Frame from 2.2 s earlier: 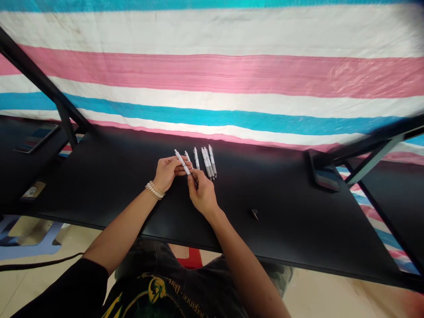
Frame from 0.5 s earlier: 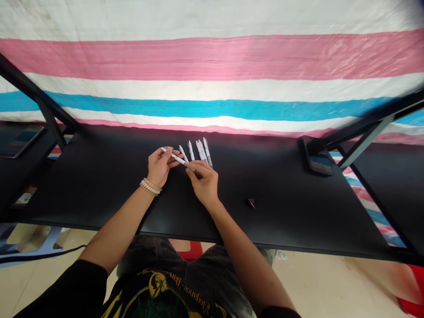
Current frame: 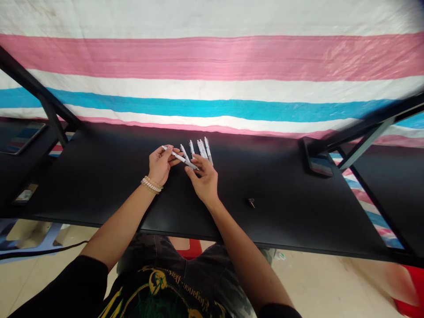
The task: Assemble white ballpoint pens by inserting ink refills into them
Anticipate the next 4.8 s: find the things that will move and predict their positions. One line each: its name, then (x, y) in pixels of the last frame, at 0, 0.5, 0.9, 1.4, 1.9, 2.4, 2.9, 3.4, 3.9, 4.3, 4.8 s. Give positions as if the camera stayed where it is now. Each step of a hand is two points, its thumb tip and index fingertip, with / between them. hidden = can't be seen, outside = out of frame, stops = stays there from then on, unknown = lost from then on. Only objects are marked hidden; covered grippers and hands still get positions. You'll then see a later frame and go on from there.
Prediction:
white ballpoint pen: (181, 158) (180, 158) (179, 158) (179, 158) (180, 159) (179, 158) (180, 159) (179, 159) (180, 160) (177, 156) (171, 152)
left hand: (173, 146)/(173, 148) (172, 145)/(172, 147) (172, 145)/(172, 147) (172, 145)/(171, 147) (173, 145)/(173, 147) (172, 145)/(172, 147) (174, 146)/(174, 147) (172, 145)/(171, 146) (175, 146)/(174, 148) (168, 143)/(168, 145) (162, 141)/(164, 143)
right hand: (189, 166)/(191, 157) (191, 166)/(187, 165) (194, 163)/(190, 160) (189, 167)/(186, 167) (192, 161)/(187, 171) (186, 168)/(187, 161) (191, 162)/(185, 159) (187, 167)/(185, 161) stops

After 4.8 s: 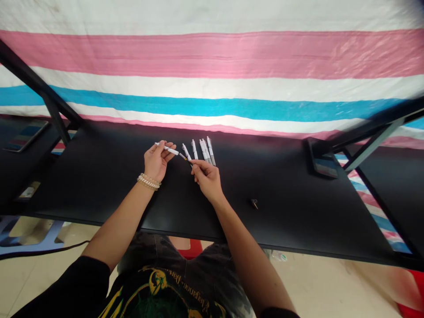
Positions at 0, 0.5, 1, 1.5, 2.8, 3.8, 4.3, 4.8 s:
white ballpoint pen: (174, 151) (178, 154) (179, 155) (174, 152) (188, 161) (181, 154) stops
left hand: (165, 140)/(166, 142) (170, 142)/(172, 143) (171, 142)/(176, 143) (168, 145)/(176, 142) (182, 147)/(183, 149) (171, 140)/(172, 143) stops
right hand: (193, 164)/(189, 162) (194, 163)/(191, 161) (194, 163)/(193, 163) (191, 166)/(189, 165) (193, 167)/(193, 161) (194, 167)/(200, 152) (197, 163)/(193, 171) (186, 172)/(203, 149)

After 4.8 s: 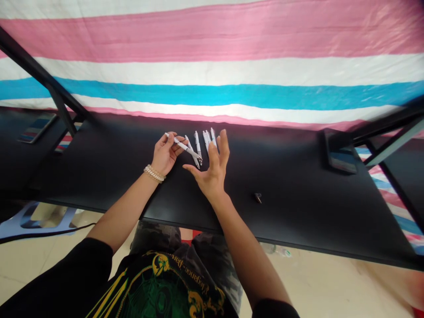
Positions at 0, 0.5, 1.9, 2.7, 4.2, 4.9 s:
white ballpoint pen: (184, 147) (184, 147) (184, 148) (170, 158) (172, 162) (173, 161)
left hand: (173, 132)/(175, 134) (175, 132)/(177, 135) (176, 134)/(178, 137) (154, 134)/(170, 135) (158, 133)/(172, 137) (155, 130)/(179, 137)
right hand: (187, 164)/(204, 139) (196, 158)/(193, 150) (192, 161)/(193, 150) (194, 158)/(193, 159) (193, 159)/(193, 163) (192, 159)/(193, 163)

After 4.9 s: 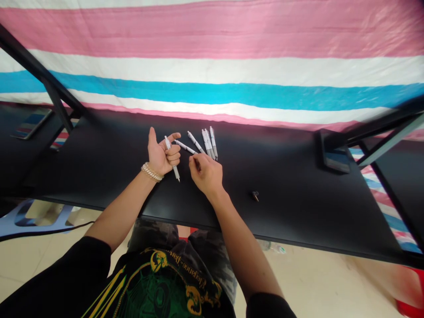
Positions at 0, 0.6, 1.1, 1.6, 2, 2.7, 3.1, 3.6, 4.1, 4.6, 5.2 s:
white ballpoint pen: (172, 159) (173, 157) (156, 136) (160, 133) (163, 131) stops
white ballpoint pen: (187, 148) (187, 148) (187, 148) (190, 150) (191, 153) (172, 180) (167, 182) (173, 156) (181, 143) (184, 141) (183, 140)
bunch of white pens: (207, 144) (207, 144) (207, 144) (207, 144) (207, 146) (188, 173) (186, 176) (190, 181) stops
left hand: (154, 128)/(178, 135) (157, 128)/(178, 134) (133, 124)/(140, 119) unknown
right hand: (192, 158)/(192, 162) (192, 158)/(192, 161) (191, 162)/(188, 157) (190, 162)/(189, 156) (195, 159)/(197, 145) (182, 188)/(181, 177) (177, 189)/(180, 186) (194, 167)/(193, 167) (198, 147)/(195, 154) (198, 149)/(194, 147) (204, 145)/(199, 148)

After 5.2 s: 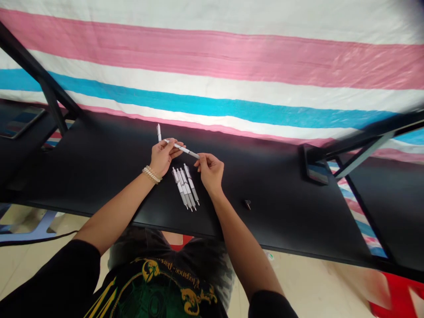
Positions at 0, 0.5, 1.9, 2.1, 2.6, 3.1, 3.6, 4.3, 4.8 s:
white ballpoint pen: (184, 149) (184, 149) (184, 150) (184, 151) (169, 139) (183, 149) (187, 155) (185, 150) (185, 151)
left hand: (174, 138)/(176, 141) (174, 138)/(175, 141) (174, 138)/(175, 141) (176, 139)/(177, 142) (162, 132)/(165, 135) (173, 137)/(174, 139) (182, 143)/(183, 145) (175, 138)/(176, 141) (174, 138)/(175, 141)
right hand: (201, 153)/(196, 156) (203, 152)/(195, 153) (193, 160)/(195, 149) (192, 160)/(190, 152) (202, 156)/(197, 154) (197, 160)/(195, 160) (197, 168)/(196, 154) (199, 161)/(196, 155) (196, 160)/(196, 153)

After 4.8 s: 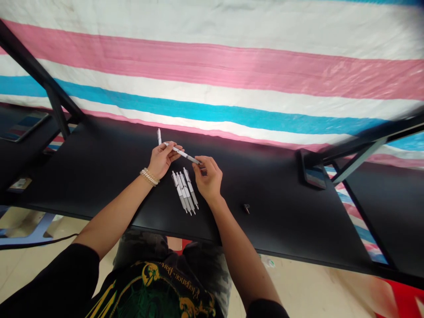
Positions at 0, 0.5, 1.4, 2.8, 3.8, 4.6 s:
white ballpoint pen: (184, 155) (184, 155) (183, 154) (178, 162) (166, 163) (167, 167)
left hand: (174, 142)/(175, 145) (175, 143)/(176, 145) (174, 141)/(175, 145) (174, 142)/(176, 146) (150, 135)/(164, 142) (161, 138)/(172, 140)
right hand: (195, 164)/(195, 157) (201, 161)/(211, 151) (196, 163)/(210, 149) (194, 164)/(202, 155) (194, 165)/(196, 159) (195, 166)/(193, 165)

